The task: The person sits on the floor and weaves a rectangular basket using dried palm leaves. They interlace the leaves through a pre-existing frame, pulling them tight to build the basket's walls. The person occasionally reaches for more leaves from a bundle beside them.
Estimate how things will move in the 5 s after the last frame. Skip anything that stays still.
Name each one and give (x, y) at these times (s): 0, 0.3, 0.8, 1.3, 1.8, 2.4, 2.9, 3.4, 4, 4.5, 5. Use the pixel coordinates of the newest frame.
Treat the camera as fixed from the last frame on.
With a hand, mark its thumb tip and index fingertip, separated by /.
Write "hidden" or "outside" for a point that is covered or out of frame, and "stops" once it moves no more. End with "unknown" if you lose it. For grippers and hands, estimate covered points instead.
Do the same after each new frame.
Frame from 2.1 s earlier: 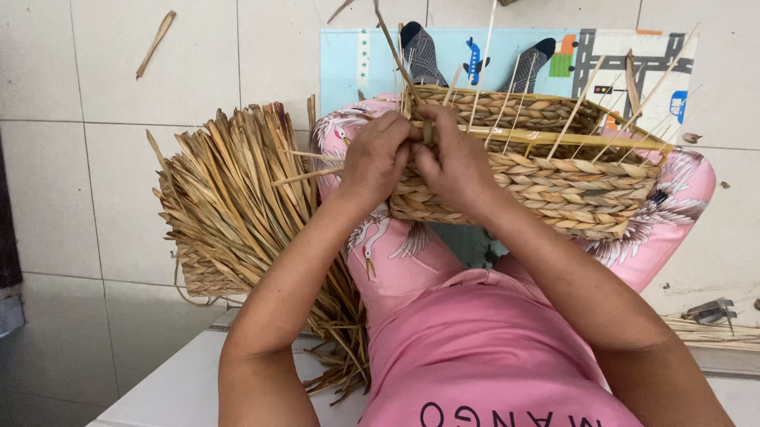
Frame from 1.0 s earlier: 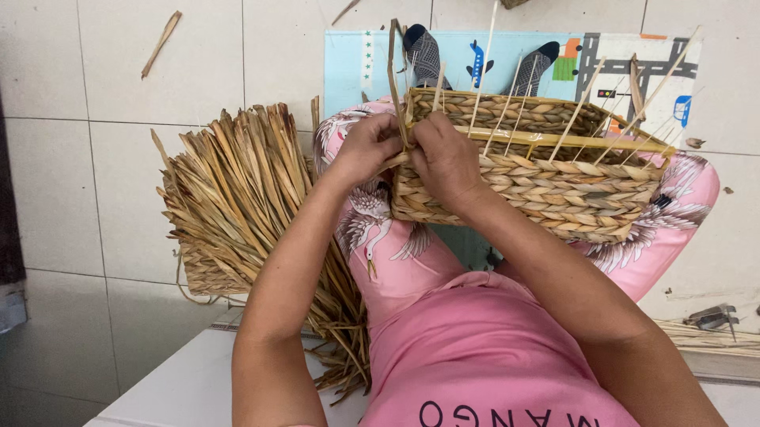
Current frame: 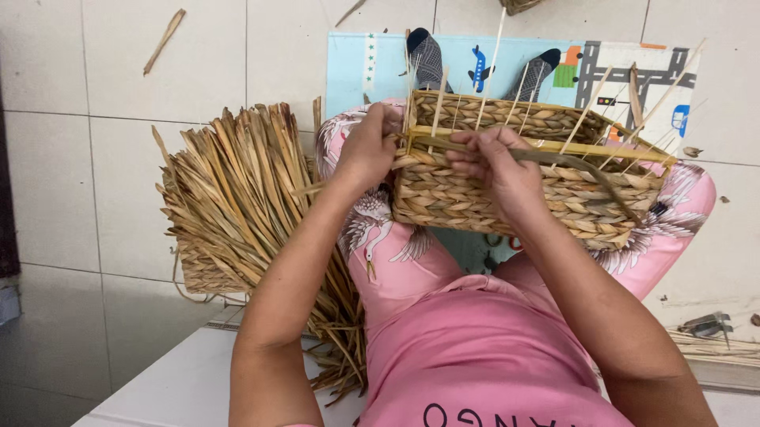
rectangular woven basket: (534, 172) (536, 173) (531, 171) (534, 170) (531, 166) (525, 163) (526, 159) (526, 162) (532, 170) (490, 175) (488, 195)
thin brown dried palm leaf: (540, 157) (560, 158) (472, 151) (333, 143) (285, 140) (267, 144) (275, 146) (278, 145) hidden hidden (481, 333)
left hand: (393, 135)/(396, 118) (372, 133)/(376, 108) (344, 116)/(353, 117) (265, 124)/(277, 124) (378, 151)/(373, 162) (373, 146)/(379, 139) (396, 166)/(383, 168) (386, 161)/(385, 157) (379, 152)/(377, 144) (429, 230)/(421, 217) (408, 213)/(370, 180)
right hand: (484, 131)/(474, 143) (480, 144)/(471, 150) (495, 147)/(492, 146) (472, 150)/(473, 138) (428, 154)/(408, 134) (427, 153)/(405, 131) (424, 151)/(406, 129) (426, 153)/(405, 130) (402, 158)/(395, 153) (456, 153)/(457, 145) (582, 237)/(585, 226)

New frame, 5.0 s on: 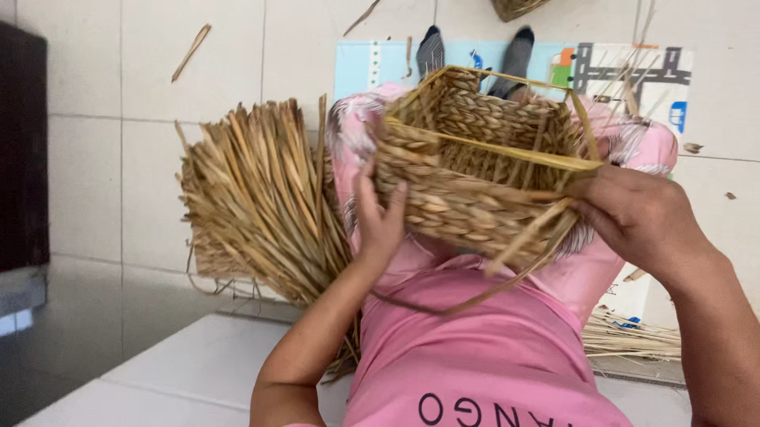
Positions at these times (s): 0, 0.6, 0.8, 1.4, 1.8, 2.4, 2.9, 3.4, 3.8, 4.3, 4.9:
rectangular woven basket: (484, 166) (504, 160) (495, 167) (501, 165) (501, 165) (501, 165) (501, 155) (491, 154) (494, 151) (492, 151) (500, 153)
long golden dried palm leaf: hidden hidden hidden (227, 150) (512, 269) (451, 234) (464, 188) (480, 181) (485, 168) (479, 173) (454, 190)
thin brown dried palm leaf: (475, 302) (467, 290) (462, 296) (633, 247) stops
left hand: (407, 185)/(373, 156) (372, 179)/(370, 172) (323, 184)/(316, 180) (252, 179)/(249, 172) (411, 276)/(407, 242) (547, 249)/(554, 237) (588, 182)/(591, 169) (585, 199)/(597, 180) (592, 178)/(600, 170) (579, 179)/(586, 169) (542, 197)/(562, 188)
right hand: (580, 209)/(583, 197) (598, 183)/(599, 179) (594, 190)/(596, 185) (631, 217)/(641, 214) (627, 297)/(616, 283) (588, 248)/(581, 244) (606, 188)/(609, 181) (614, 190)/(612, 186) (622, 186)/(612, 185) (588, 202)/(588, 190) (603, 187)/(604, 168)

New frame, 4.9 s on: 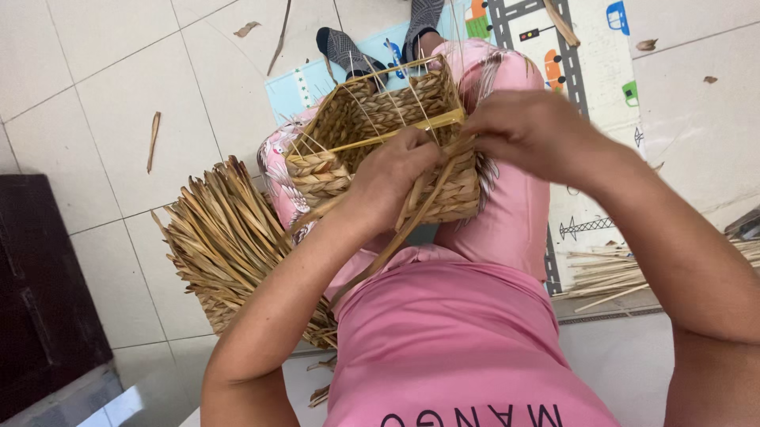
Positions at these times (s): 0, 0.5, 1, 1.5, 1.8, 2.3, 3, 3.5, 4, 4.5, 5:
rectangular woven basket: (385, 147) (382, 155) (382, 163) stops
long golden dried palm leaf: (338, 204) (351, 156) (316, 190) (340, 218) (344, 228) (334, 203) (371, 209) (326, 206) (334, 206) (350, 201) (351, 202)
left hand: (427, 176)/(441, 161) (397, 219)/(387, 221) (436, 174)/(440, 176) (418, 181)/(417, 177) (438, 216)/(416, 196) (404, 176)/(403, 160) (434, 163)/(431, 149) (410, 189)/(401, 168) (445, 223)/(407, 188) (420, 202)/(412, 206) (436, 209)/(425, 190)
right hand: (477, 146)/(469, 128) (459, 160)/(458, 147) (465, 166)/(464, 138) (452, 165)/(450, 157) (462, 149)/(460, 143) (467, 140)/(481, 135) (458, 179)/(458, 170) (437, 170)/(431, 166) (437, 155)/(434, 149) stops

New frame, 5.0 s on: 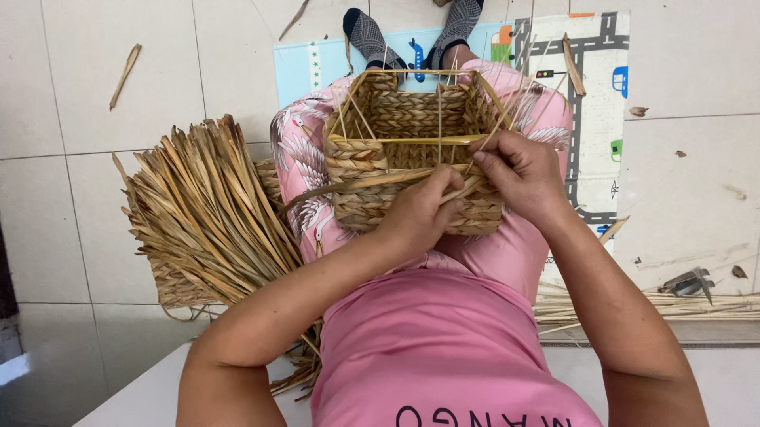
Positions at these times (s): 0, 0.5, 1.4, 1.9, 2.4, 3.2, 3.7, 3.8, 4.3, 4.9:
long golden dried palm leaf: (374, 181) (357, 181) (372, 134) (392, 81) (638, 126) (507, 82) (365, 184) (335, 183) (503, 174) (484, 168)
thin brown dried palm leaf: hidden hidden (315, 198) hidden hidden (390, 221) stops
left hand: (463, 205)/(457, 184) (443, 164)/(446, 153) (409, 193)/(409, 182) (460, 164)/(457, 156) (467, 152)/(471, 147) (447, 160)/(473, 156) (452, 173)/(471, 170) (449, 173)/(458, 173) (440, 150)/(451, 147) (424, 121)/(437, 126)
right hand: (479, 156)/(476, 150) (479, 154)/(477, 152) (455, 169)/(464, 166) (468, 167)/(470, 164) (470, 174)/(486, 153) (462, 176)/(470, 164) (478, 179)/(477, 168) (475, 187)/(475, 175) (513, 177)/(509, 183) (507, 179)/(504, 174)

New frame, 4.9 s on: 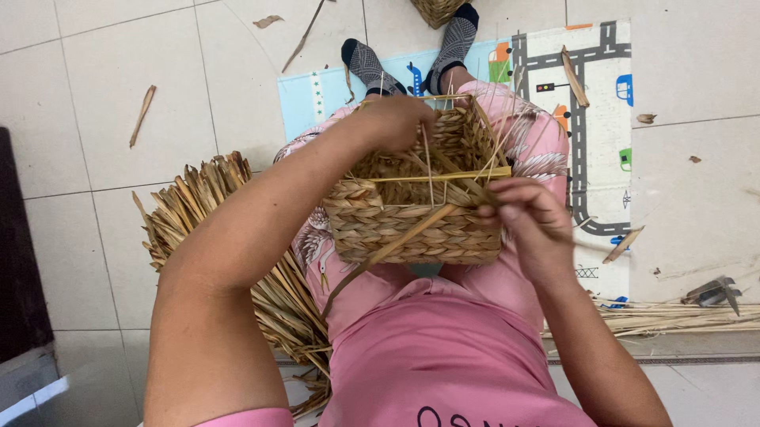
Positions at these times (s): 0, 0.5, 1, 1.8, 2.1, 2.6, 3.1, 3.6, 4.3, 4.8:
long golden dried palm leaf: (481, 192) (386, 161) (378, 167) (399, 190) (405, 184) (323, 158) (440, 215) (487, 249) (610, 253) (584, 242)
thin brown dried palm leaf: (386, 250) (386, 250) (386, 250) (386, 250) (386, 250) (386, 250) (386, 250) (386, 250) (370, 214) (360, 191)
left hand: (418, 147)/(433, 150) (288, 70)/(275, 11) (432, 185)/(432, 180) (410, 179)/(422, 188) (421, 196)/(420, 182) (447, 152)/(444, 166) (430, 209)/(443, 196) outside (437, 210)/(440, 195) (432, 171)/(435, 159)
right hand: (504, 204)/(500, 199) (491, 211)/(491, 199) (462, 211)/(454, 199) (452, 201)/(451, 191) (438, 188)/(435, 175) (420, 217)/(425, 190) (473, 202)/(479, 193) (465, 209)/(468, 200) (500, 195)/(496, 186) (504, 210)/(501, 203)

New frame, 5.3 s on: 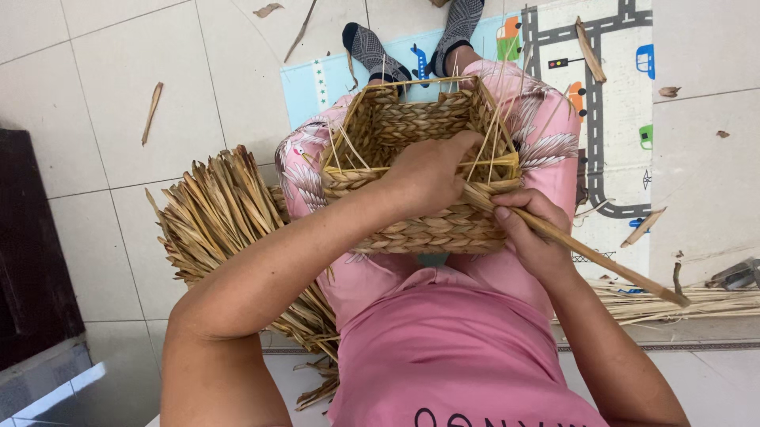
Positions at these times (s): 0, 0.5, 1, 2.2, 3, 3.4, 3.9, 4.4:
long golden dried palm leaf: (576, 246) (545, 303) (545, 347) (545, 347) (552, 347) (572, 332) (590, 325) (514, 373)
thin brown dried palm leaf: hidden hidden hidden hidden (568, 124) (541, 134) (604, 93) (604, 93)
left hand: (457, 180)/(475, 140) (468, 174)/(473, 153) (468, 172)/(483, 154) (471, 136)/(488, 102) (444, 191)/(468, 171) (449, 196)/(464, 170) (449, 190)/(479, 163) (449, 202)/(472, 183)
right hand: (501, 210)/(497, 204) (481, 239)/(484, 220) (483, 184)/(491, 181) (484, 202)/(490, 197) (534, 168)/(554, 167) (478, 97)/(489, 81) (473, 143)/(463, 145) (509, 206)/(498, 187)

